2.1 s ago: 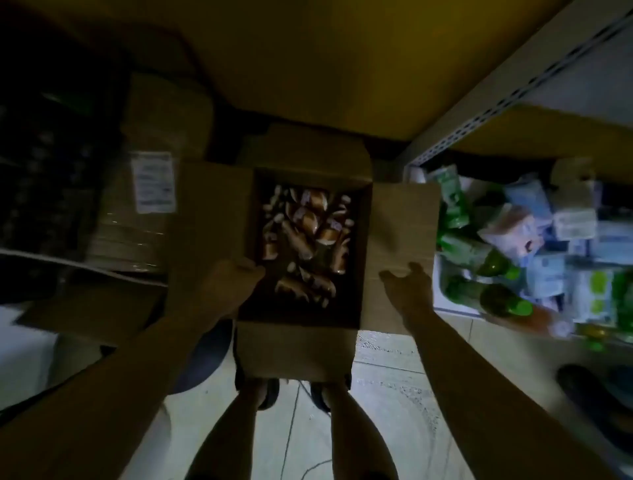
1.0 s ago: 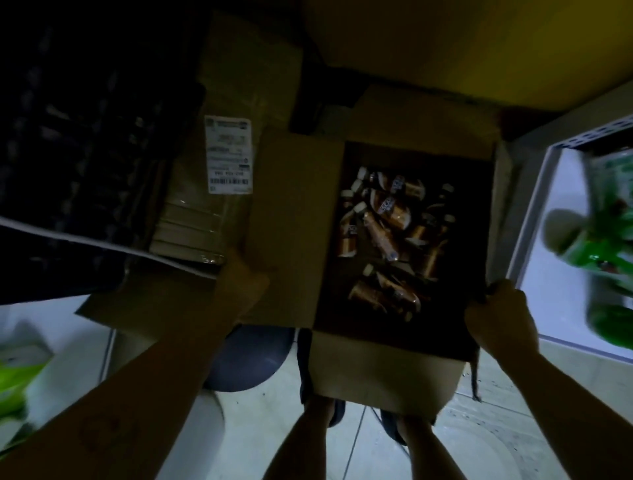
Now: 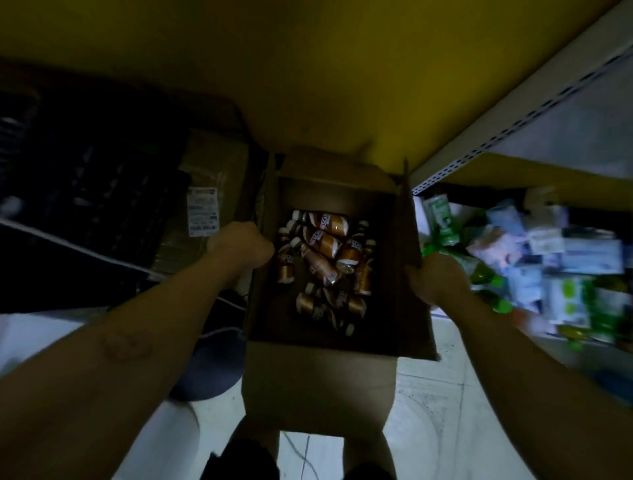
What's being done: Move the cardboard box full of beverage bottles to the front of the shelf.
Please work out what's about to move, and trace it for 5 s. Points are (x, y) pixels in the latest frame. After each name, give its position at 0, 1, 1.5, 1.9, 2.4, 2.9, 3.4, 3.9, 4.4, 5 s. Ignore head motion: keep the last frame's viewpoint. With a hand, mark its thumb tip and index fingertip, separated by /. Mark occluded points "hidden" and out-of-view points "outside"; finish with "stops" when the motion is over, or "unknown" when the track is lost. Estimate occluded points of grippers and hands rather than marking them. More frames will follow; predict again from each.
open cardboard box: (331, 272) hidden hidden hidden hidden hidden hidden hidden outside outside

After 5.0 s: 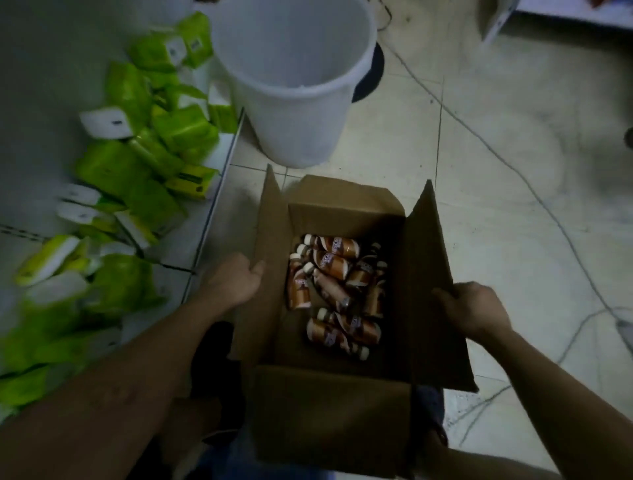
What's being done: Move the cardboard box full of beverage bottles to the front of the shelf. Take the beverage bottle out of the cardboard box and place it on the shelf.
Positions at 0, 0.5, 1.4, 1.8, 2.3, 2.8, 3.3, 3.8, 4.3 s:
open cardboard box: (341, 302) (333, 337) (333, 286) stops
brown Nescafe bottle: (333, 337) (333, 337) (333, 330) (327, 329) (233, 280) hidden hidden hidden hidden
brown Nescafe bottle: (354, 326) (354, 326) (341, 313) (345, 314) (368, 322) hidden hidden hidden hidden
left hand: (261, 260)/(246, 284) (255, 317)/(237, 296) (323, 323)/(324, 302) (323, 340)/(324, 310) (250, 316)/(259, 282) unknown
right hand: (435, 291)/(445, 315) (447, 358)/(474, 328) (348, 322)/(356, 307) (353, 337)/(364, 311) (327, 366)/(379, 313) unknown

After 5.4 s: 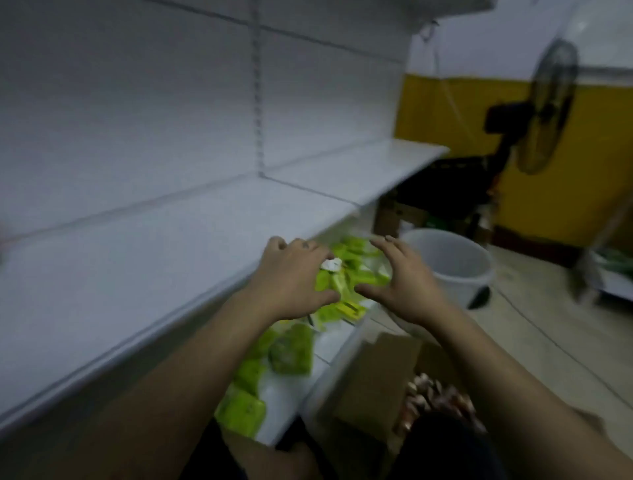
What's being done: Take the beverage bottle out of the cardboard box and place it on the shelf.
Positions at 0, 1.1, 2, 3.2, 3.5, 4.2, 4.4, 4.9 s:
brown Nescafe bottle: hidden (409, 406) (412, 463) (269, 134) (85, 169) outside outside outside
brown Nescafe bottle: hidden (429, 424) (435, 446) (324, 148) (170, 174) (105, 190) (87, 192) (85, 192)
left hand: (344, 292)/(335, 254) (426, 430)/(404, 408) (431, 466)/(400, 441) (292, 151)/(288, 98) (113, 186)/(96, 143) outside outside outside
right hand: (352, 286)/(371, 238) (430, 438)/(445, 436) (433, 450)/(437, 447) (298, 176)/(324, 138) (147, 197)/(156, 152) (72, 212)/(69, 167) (47, 218)/(71, 179) (46, 223)/(72, 179)

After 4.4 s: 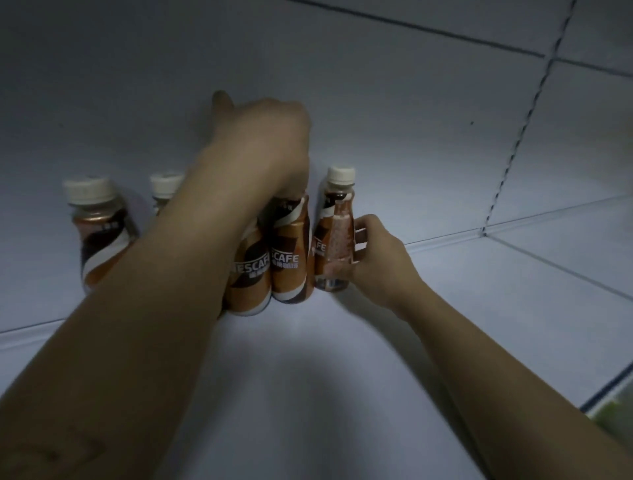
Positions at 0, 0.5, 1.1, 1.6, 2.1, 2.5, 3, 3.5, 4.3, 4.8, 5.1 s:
brown Nescafe bottle: outside outside outside outside outside outside outside outside (537, 230) (416, 249) (391, 238)
brown Nescafe bottle: outside outside outside outside outside outside outside outside outside (473, 254) (438, 239)
left hand: (294, 176)/(296, 151) (302, 173)/(295, 154) outside outside outside outside outside outside (614, 305)/(560, 207) (467, 230)/(434, 179) (430, 208)/(389, 169)
right hand: (323, 266)/(345, 227) (325, 274)/(346, 228) outside outside outside outside outside outside (602, 308)/(632, 237) (456, 299)/(468, 249) (421, 279)/(438, 244)

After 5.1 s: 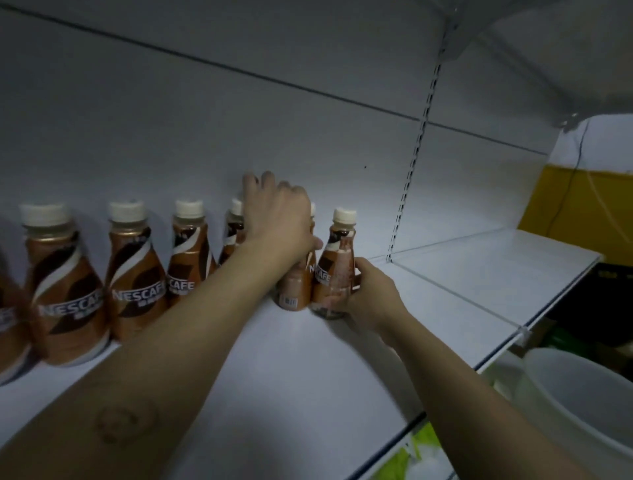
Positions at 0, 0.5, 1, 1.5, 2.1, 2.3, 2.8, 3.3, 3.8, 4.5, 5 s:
brown Nescafe bottle: (296, 265) (279, 264) (279, 266) (273, 259) stops
brown Nescafe bottle: (335, 265) (308, 248) (312, 251) stops
left hand: (324, 238)/(289, 204) (301, 220)/(261, 200) (309, 237)/(274, 195) (312, 258)/(293, 198) outside outside outside outside outside outside outside
right hand: (318, 302)/(336, 269) (296, 279)/(313, 257) (312, 282)/(353, 235) (342, 317)/(377, 255) outside outside outside outside outside outside outside

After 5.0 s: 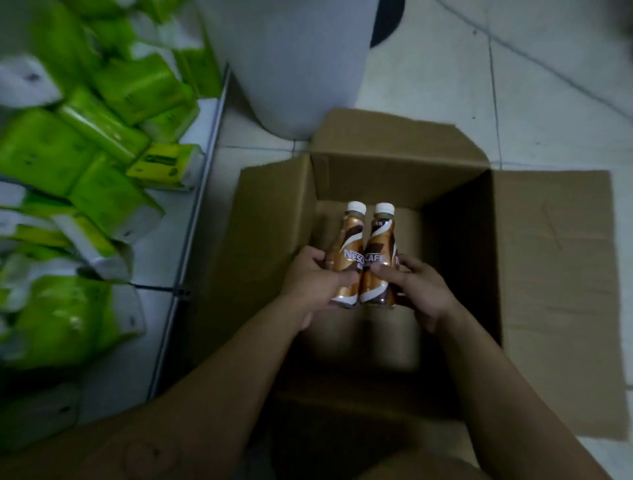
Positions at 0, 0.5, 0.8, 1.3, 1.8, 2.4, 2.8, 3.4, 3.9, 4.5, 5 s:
brown Nescafe bottle: (347, 254) outside hidden hidden hidden hidden hidden hidden hidden hidden hidden
left hand: (360, 275)/(337, 256) (4, 302)/outside unknown

